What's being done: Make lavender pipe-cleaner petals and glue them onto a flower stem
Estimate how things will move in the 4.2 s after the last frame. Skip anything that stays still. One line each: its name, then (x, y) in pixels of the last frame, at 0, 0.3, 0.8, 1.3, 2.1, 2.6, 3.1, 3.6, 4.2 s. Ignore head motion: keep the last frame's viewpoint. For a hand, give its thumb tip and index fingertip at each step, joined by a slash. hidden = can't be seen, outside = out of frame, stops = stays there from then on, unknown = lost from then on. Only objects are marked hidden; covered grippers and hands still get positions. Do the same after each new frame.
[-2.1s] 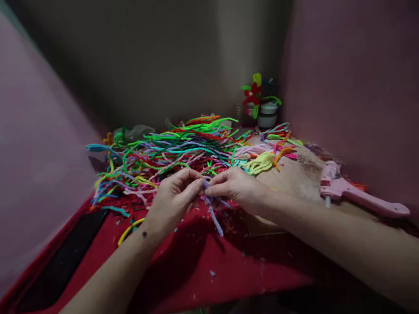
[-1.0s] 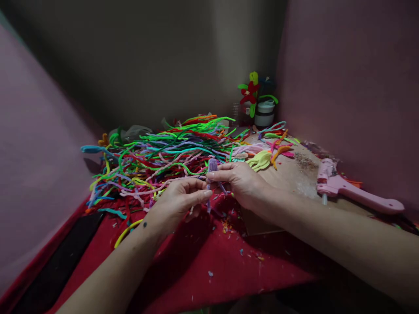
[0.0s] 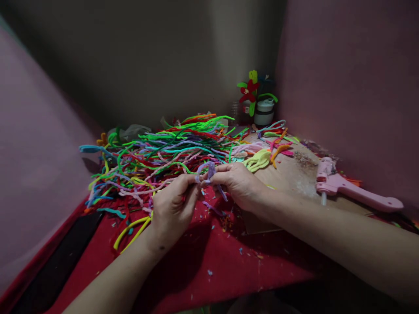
left hand: (200, 187)/(203, 183) (203, 193)/(209, 190) (204, 198)/(212, 194) (205, 182)/(201, 186) (211, 189)/(207, 194) (202, 180)/(198, 180) (205, 191)/(208, 195) (211, 186)/(212, 189) (202, 180)/(205, 187)
right hand: (214, 185)/(210, 184) (210, 185)/(205, 187) (210, 189)/(205, 190) (210, 187)/(200, 180) (206, 189)/(199, 185) (209, 178)/(208, 183) (209, 184)/(211, 186) (205, 182)/(209, 183) (204, 184)/(206, 186)

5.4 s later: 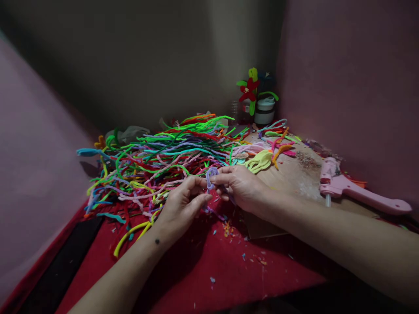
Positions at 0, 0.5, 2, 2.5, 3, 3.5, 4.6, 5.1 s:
lavender pipe-cleaner petal: (211, 177) (211, 185) (208, 180) (201, 174) (203, 177) (203, 180) (211, 184) (210, 186)
left hand: (213, 196)/(209, 190) (218, 203)/(220, 200) (214, 191)/(213, 200) (204, 185)/(205, 186) (208, 187)/(207, 182) (206, 184)/(208, 178) (202, 198)/(206, 203) (207, 202)/(212, 206)
right hand: (210, 182)/(218, 182) (207, 178)/(214, 181) (206, 179)/(210, 183) (207, 173)/(211, 176) (209, 181)/(210, 188) (209, 182)/(206, 184) (208, 177)/(214, 183) (208, 181)/(211, 185)

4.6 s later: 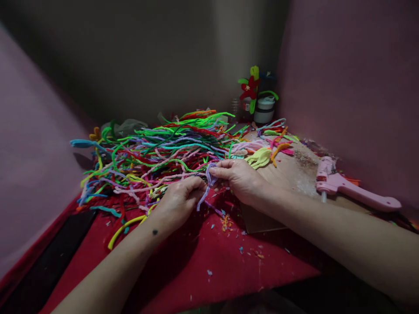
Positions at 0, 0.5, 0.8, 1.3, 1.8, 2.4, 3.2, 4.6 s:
lavender pipe-cleaner petal: (210, 178) (209, 181) (209, 179) (207, 180) (204, 184) (206, 191) (208, 175) (203, 179)
left hand: (201, 192)/(205, 197) (205, 196)/(210, 201) (207, 196)/(211, 198) (205, 191)/(211, 192) (203, 181)/(199, 183) (206, 186)/(208, 181) (213, 189)/(211, 193) (207, 187)/(209, 190)
right hand: (207, 171)/(213, 177) (207, 175)/(211, 179) (206, 186)/(208, 180) (205, 186)/(208, 184) (201, 190)/(208, 195) (205, 197)/(211, 201) (204, 181)/(214, 179) (207, 187)/(207, 186)

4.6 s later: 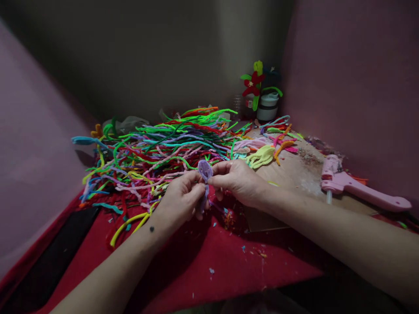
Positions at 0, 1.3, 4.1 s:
scissors with yellow and orange handles: (136, 222) (136, 222) (175, 214)
left hand: (209, 185)/(211, 187) (206, 192)/(209, 188) (160, 227)/(173, 210)
right hand: (209, 185)/(209, 183) (208, 184)/(215, 186) (210, 188)/(218, 188)

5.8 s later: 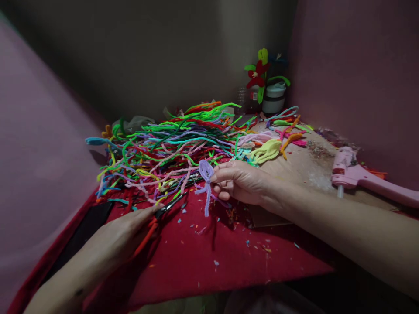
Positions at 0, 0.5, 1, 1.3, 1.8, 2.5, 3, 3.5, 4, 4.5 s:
lavender pipe-cleaner petal: (207, 178) (204, 178) (202, 179) (206, 179) (204, 183) (207, 189) stops
right hand: (212, 183)/(217, 181) (208, 185)/(213, 182) (204, 188)/(209, 185) (207, 186)/(211, 189) (204, 194)/(209, 194) (208, 202)/(211, 197) (205, 200)/(210, 200) (208, 193)/(216, 204) (210, 195)/(210, 207) (205, 196)/(209, 207)

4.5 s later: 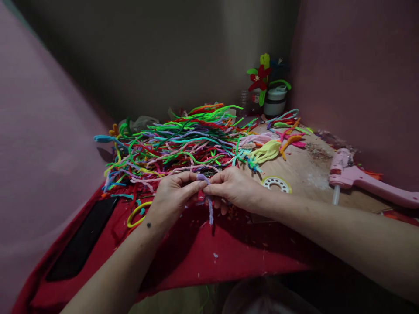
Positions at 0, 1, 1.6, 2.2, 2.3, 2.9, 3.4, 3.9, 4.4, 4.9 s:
lavender pipe-cleaner petal: (206, 185) (206, 180) (210, 180) (215, 172) (215, 172) (222, 159) (218, 161) (207, 174) (208, 177) (205, 178)
left hand: (208, 183)/(205, 187) (210, 175)/(208, 177) (209, 170)/(210, 171) (203, 180)/(205, 186) (201, 180)/(204, 183) (215, 176)/(215, 180) (226, 187)/(220, 188) (209, 172)/(208, 173) (211, 175)/(211, 173) (205, 175)/(204, 170)
right hand: (207, 192)/(209, 202) (207, 188)/(213, 196) (206, 181)/(211, 188) (211, 174)/(219, 182) (210, 173)/(218, 182) (214, 159)/(222, 169) (212, 163)/(220, 173) (206, 182)/(216, 189) (208, 184)/(219, 193) (208, 179)/(208, 183)

